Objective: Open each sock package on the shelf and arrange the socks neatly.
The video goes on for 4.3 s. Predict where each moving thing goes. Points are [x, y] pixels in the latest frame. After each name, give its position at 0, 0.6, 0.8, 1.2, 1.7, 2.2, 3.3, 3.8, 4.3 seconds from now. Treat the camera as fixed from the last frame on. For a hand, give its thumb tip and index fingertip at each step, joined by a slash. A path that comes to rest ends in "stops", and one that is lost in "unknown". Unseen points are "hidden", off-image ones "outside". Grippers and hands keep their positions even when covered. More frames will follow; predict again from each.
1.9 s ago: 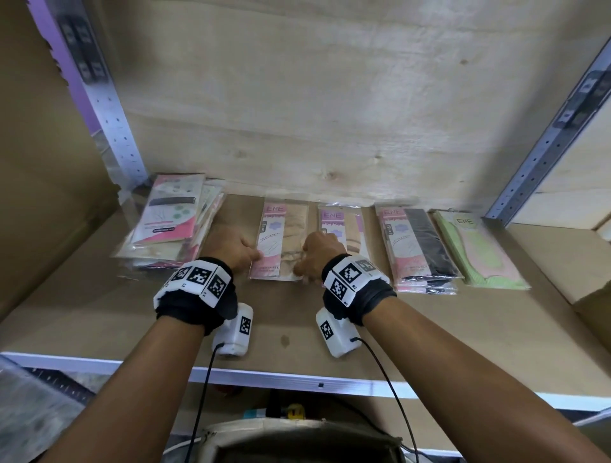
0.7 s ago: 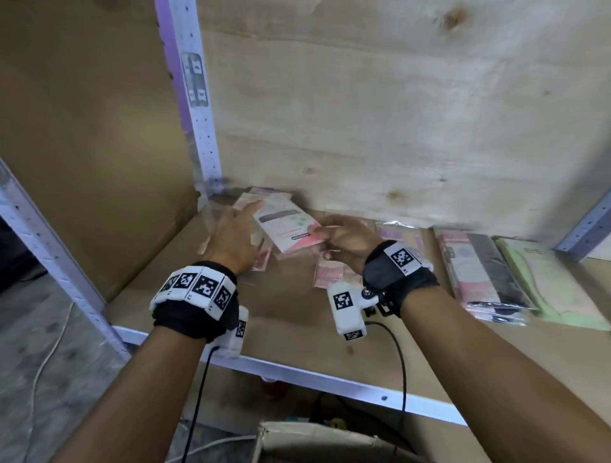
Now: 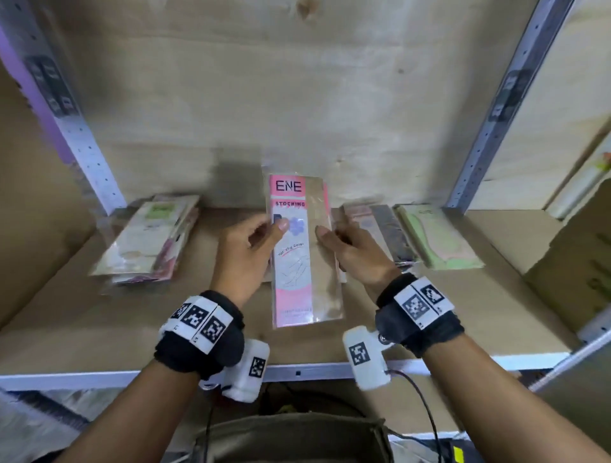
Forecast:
pink-label beige stocking pack: [304, 250] [302, 301] [307, 305] [304, 291] [319, 257] [315, 252] [280, 240] [248, 241] [248, 240]
left hand: [283, 220]/[286, 230] [257, 217]/[253, 215] [261, 228]/[261, 243] [264, 225]/[269, 238] [289, 234]/[297, 263] [279, 227]/[299, 249] [269, 263]/[269, 254] [244, 260]/[241, 253] [244, 262]/[242, 255]
right hand: [318, 228]/[326, 250] [312, 263]/[326, 286] [315, 265]/[326, 288] [317, 255]/[328, 277] [337, 232]/[332, 249] [346, 223]/[336, 245] [294, 238]/[301, 250] [260, 265]/[279, 261] [259, 268]/[278, 263]

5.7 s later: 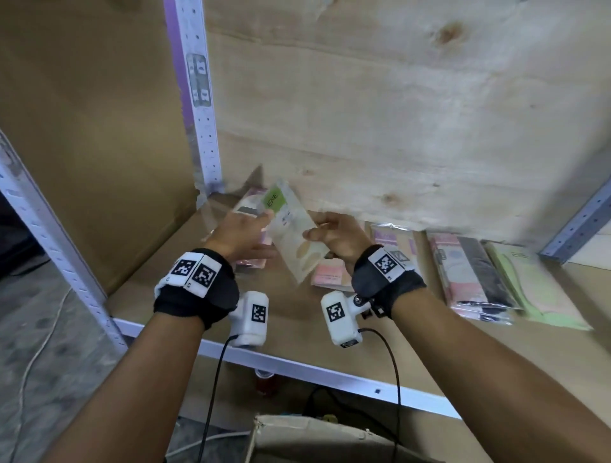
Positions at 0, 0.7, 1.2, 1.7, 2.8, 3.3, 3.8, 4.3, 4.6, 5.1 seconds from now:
green foot sock pack: [292, 230] [370, 281] [378, 294] [384, 260] [533, 261] [527, 282] stops
purple-label beige stocking pack: [248, 205] [248, 205] [248, 205] [248, 205] [248, 205] [248, 205] [248, 205] [248, 205] [248, 205] [256, 222]
left hand: [274, 211]/[272, 228] [363, 252]/[362, 247] [350, 228]/[342, 259] [368, 243]/[359, 261] [558, 292]/[528, 274] [544, 302]/[514, 281] [546, 279]/[528, 275] [383, 241]/[390, 247] [301, 231]/[304, 237] [234, 214]/[238, 221]
right hand: [305, 236]/[307, 227] [399, 275]/[399, 284] [409, 289]/[408, 294] [405, 266]/[411, 276] [569, 302]/[581, 292] [573, 313]/[580, 304] [578, 309]/[588, 298] [477, 264]/[470, 266] [365, 258]/[360, 260] [249, 227]/[268, 231]

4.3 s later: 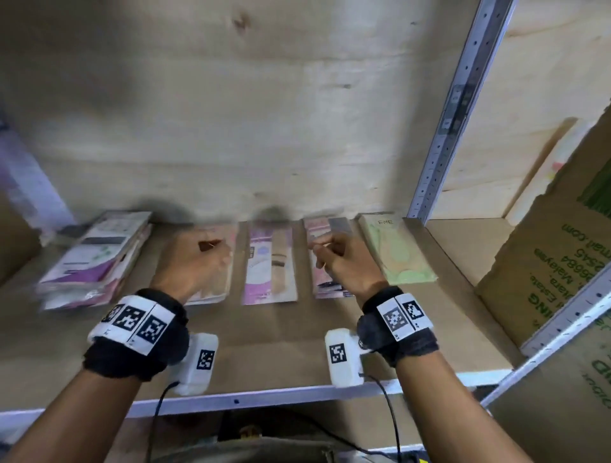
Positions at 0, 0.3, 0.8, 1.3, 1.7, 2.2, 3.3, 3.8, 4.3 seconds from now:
purple-label beige stocking pack: [97, 248] [97, 248] [128, 248] [143, 250] [170, 240] [251, 250] [254, 329] [257, 312] [264, 305]
left hand: [224, 246]/[229, 251] [132, 255]/[136, 261] [38, 255]/[42, 263] [67, 248]/[65, 268] [41, 225]/[123, 238] [173, 267]/[191, 261] [188, 247]/[185, 275] [189, 235]/[186, 270] [192, 236]/[216, 262]
right hand: [314, 248]/[310, 251] [208, 268]/[204, 270] [82, 263]/[119, 260] [119, 258]/[124, 255] [210, 274]/[203, 269] [294, 256]/[289, 249] [247, 295]/[242, 285] [258, 287]/[250, 280] [263, 279]/[256, 272]

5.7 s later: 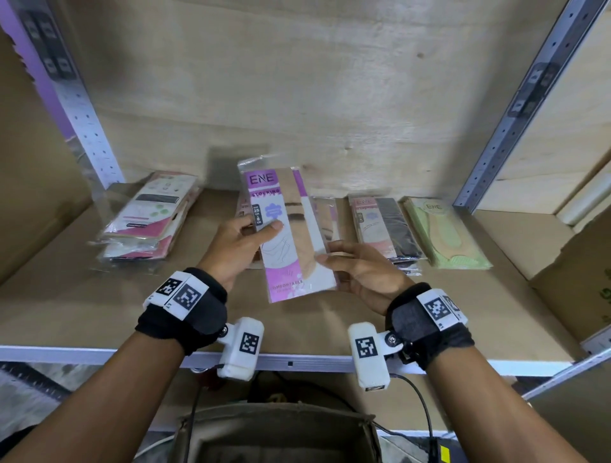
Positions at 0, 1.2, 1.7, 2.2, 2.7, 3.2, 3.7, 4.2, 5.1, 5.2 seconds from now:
purple-label beige stocking pack: [286, 232] [320, 228] [318, 230] [305, 220] stops
pink-label beige stocking pack: [152, 205] [152, 205] [152, 205] [152, 205] [152, 205] [164, 221] [229, 214] [259, 226] [279, 258] [281, 259]
left hand: [276, 224]/[279, 221] [299, 251]/[295, 242] [312, 254]/[297, 247] [218, 212]/[220, 215] [110, 210]/[111, 216] [132, 218]/[131, 225] [157, 179]/[206, 215] [208, 207]/[224, 216] [229, 195]/[224, 192] [224, 193]/[227, 198]
right hand: [316, 258]/[311, 253] [341, 249]/[343, 236] [336, 252]/[339, 238] [305, 235]/[298, 235] [140, 215]/[158, 224] [190, 246]/[189, 246] [269, 237]/[258, 225] [328, 226]/[311, 222] [313, 258]/[296, 233] [310, 255]/[296, 232]

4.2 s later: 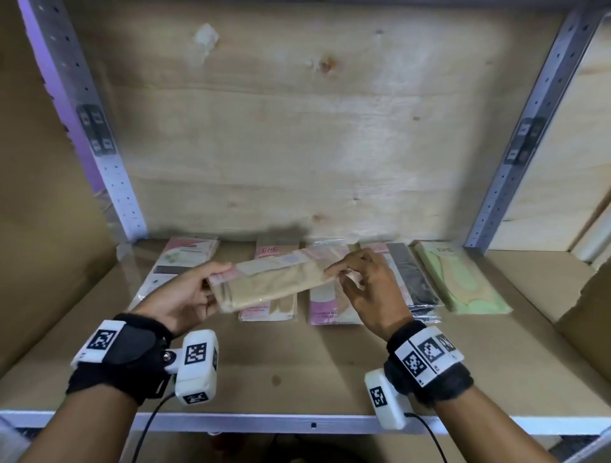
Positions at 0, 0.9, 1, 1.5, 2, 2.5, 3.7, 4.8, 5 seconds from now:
pink-label beige stocking pack: [277, 278] [296, 309] [299, 310] [298, 320] [296, 316] [303, 318] [311, 277] [274, 268] [273, 275]
left hand: [231, 264]/[244, 271] [250, 253]/[245, 249] [245, 251]/[247, 254] [241, 251]/[238, 278] [242, 245]/[242, 276] [247, 251]/[237, 285] [308, 321]/[315, 307] [253, 298]/[251, 292] [249, 302]/[246, 296]
right hand: [344, 277]/[327, 274] [331, 310]/[313, 285] [328, 307]/[313, 284] [325, 298]/[318, 290] [331, 310]/[322, 294] [337, 305]/[331, 295] [330, 295]/[333, 286] [286, 292]/[300, 276] [280, 299]/[298, 284]

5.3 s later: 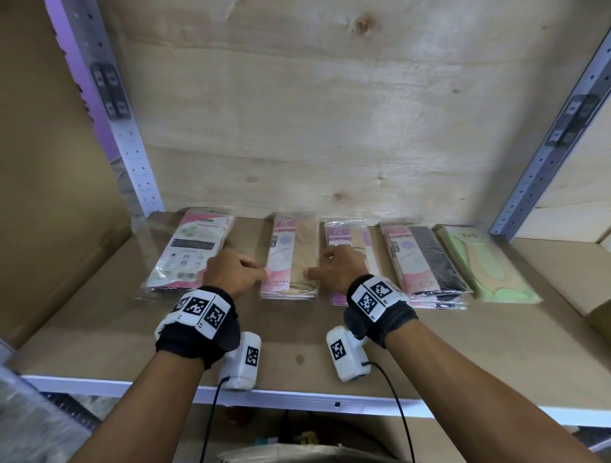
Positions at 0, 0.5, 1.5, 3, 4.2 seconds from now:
pink-label beige stocking pack: [292, 255] [294, 238] stops
pink-label black stocking pack: [190, 250] [190, 250] [219, 239] [322, 295] [335, 269]
left hand: [269, 271]/[261, 266] [172, 238]/[175, 242] [222, 221]/[223, 237] [277, 226]/[291, 249] [312, 248]/[326, 276]
right hand: [303, 272]/[319, 264] [215, 255]/[225, 265] [264, 288]/[258, 268] [354, 285]/[351, 291] [356, 267]/[359, 277]

